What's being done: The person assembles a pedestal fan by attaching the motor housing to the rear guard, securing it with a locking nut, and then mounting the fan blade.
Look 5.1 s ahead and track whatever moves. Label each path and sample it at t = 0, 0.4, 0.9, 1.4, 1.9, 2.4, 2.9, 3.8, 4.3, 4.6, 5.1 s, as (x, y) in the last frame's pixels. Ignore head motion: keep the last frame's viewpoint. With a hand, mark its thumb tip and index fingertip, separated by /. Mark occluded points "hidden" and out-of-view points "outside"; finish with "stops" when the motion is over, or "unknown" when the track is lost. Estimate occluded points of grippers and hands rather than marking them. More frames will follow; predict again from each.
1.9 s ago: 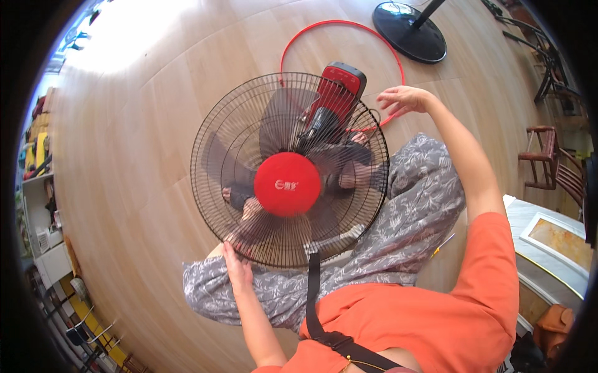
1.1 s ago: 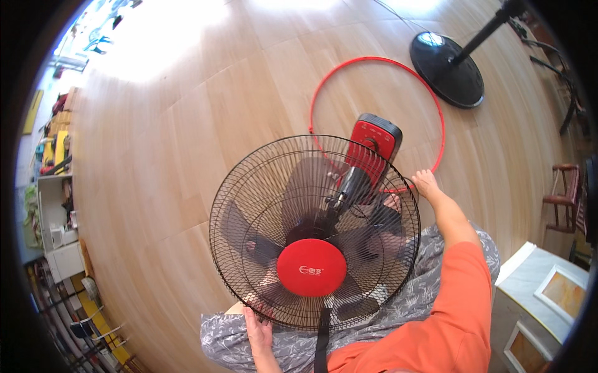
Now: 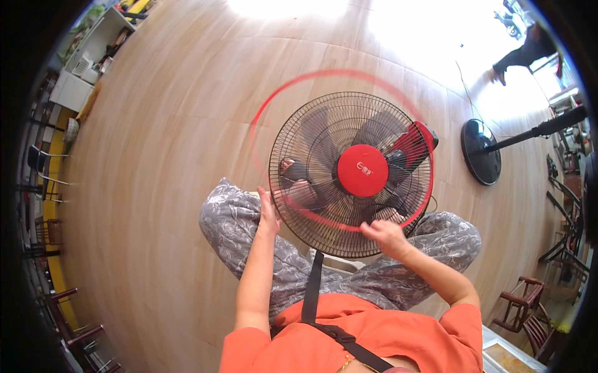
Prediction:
black wire front fan guard with red center cap: (357, 172) (353, 163) (341, 142) (328, 131) (345, 109) (341, 106) (344, 110) (347, 107) (353, 144) (353, 154) (358, 160)
red plastic rim ring: (342, 150) (345, 180) (344, 164) (341, 163) (344, 161) (341, 157) (354, 163) (360, 166) (357, 163) stops
fan head with red and black motor housing, rear guard and blades: (360, 170) (360, 170) (360, 170) (360, 170) (352, 148) (348, 146) (350, 155) (354, 156) (352, 157) (352, 161) (357, 164)
left hand: (259, 187)/(282, 188) (283, 198)/(279, 190) (285, 190)/(282, 183) (278, 191)/(273, 183) (290, 195)/(278, 184) (292, 193)/(281, 184) (301, 148)/(300, 155) (306, 128)/(312, 119) (306, 196)/(313, 178) (318, 216)/(322, 216) (331, 227)/(325, 241)
right hand: (375, 235)/(365, 227) (371, 265)/(369, 254) (379, 217)/(377, 212) (396, 171)/(420, 171) (408, 170)/(402, 172) (402, 162)/(407, 157) (407, 188)/(411, 178) (408, 189)/(412, 184) (407, 182)/(410, 180) (405, 197)/(407, 193) (403, 211)/(405, 204)

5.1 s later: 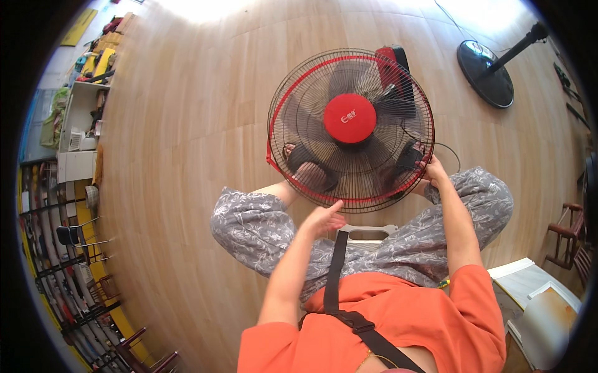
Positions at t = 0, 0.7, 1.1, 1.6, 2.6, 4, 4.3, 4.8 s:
black wire front fan guard with red center cap: (350, 124) (350, 127) (346, 131) (361, 135) stops
red plastic rim ring: (349, 130) (353, 129) (360, 132) (370, 133) (379, 130) (373, 130) (375, 130) (379, 127)
fan head with red and black motor housing, rear guard and blades: (353, 128) (358, 120) (355, 125) (367, 128) (370, 126) (366, 128) (367, 128) (371, 127)
left hand: (343, 204)/(342, 218) (267, 111)/(269, 111) (261, 131)/(267, 132) (282, 140)/(281, 137) (281, 136)/(280, 135) stops
right hand: (419, 162)/(420, 154) (421, 163)/(422, 157) (427, 150)/(428, 147) (451, 138)/(443, 138) (452, 132)/(449, 129) stops

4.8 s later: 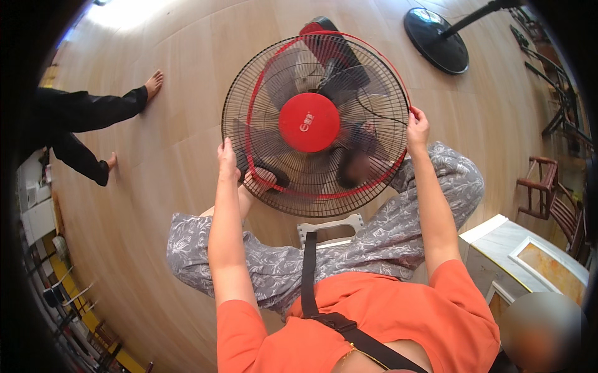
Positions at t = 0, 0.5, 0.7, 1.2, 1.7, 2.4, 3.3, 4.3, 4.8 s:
right hand: (410, 112)/(410, 107) (402, 108)/(402, 105) (402, 109)/(403, 108) (404, 103)/(407, 102) (411, 100)/(409, 97) (407, 96)/(406, 96) (409, 97)/(405, 94) (410, 98)/(403, 95) (390, 102)/(399, 93)

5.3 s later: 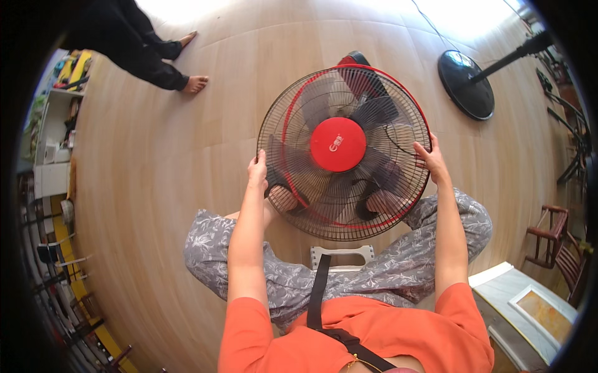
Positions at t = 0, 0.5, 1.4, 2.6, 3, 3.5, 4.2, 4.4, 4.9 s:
black wire front fan guard with red center cap: (340, 148) (352, 147) (347, 147) stops
red plastic rim ring: (356, 146) (362, 150) (359, 150) (360, 150) (360, 149) (353, 145) (347, 149) stops
left hand: (260, 150)/(261, 155) (276, 144)/(270, 152) (267, 148)/(269, 153) (263, 147)/(267, 152) (265, 147)/(269, 151) (260, 149)/(265, 153) (259, 158)/(263, 156) (262, 162)/(264, 158) (260, 165)/(265, 164)

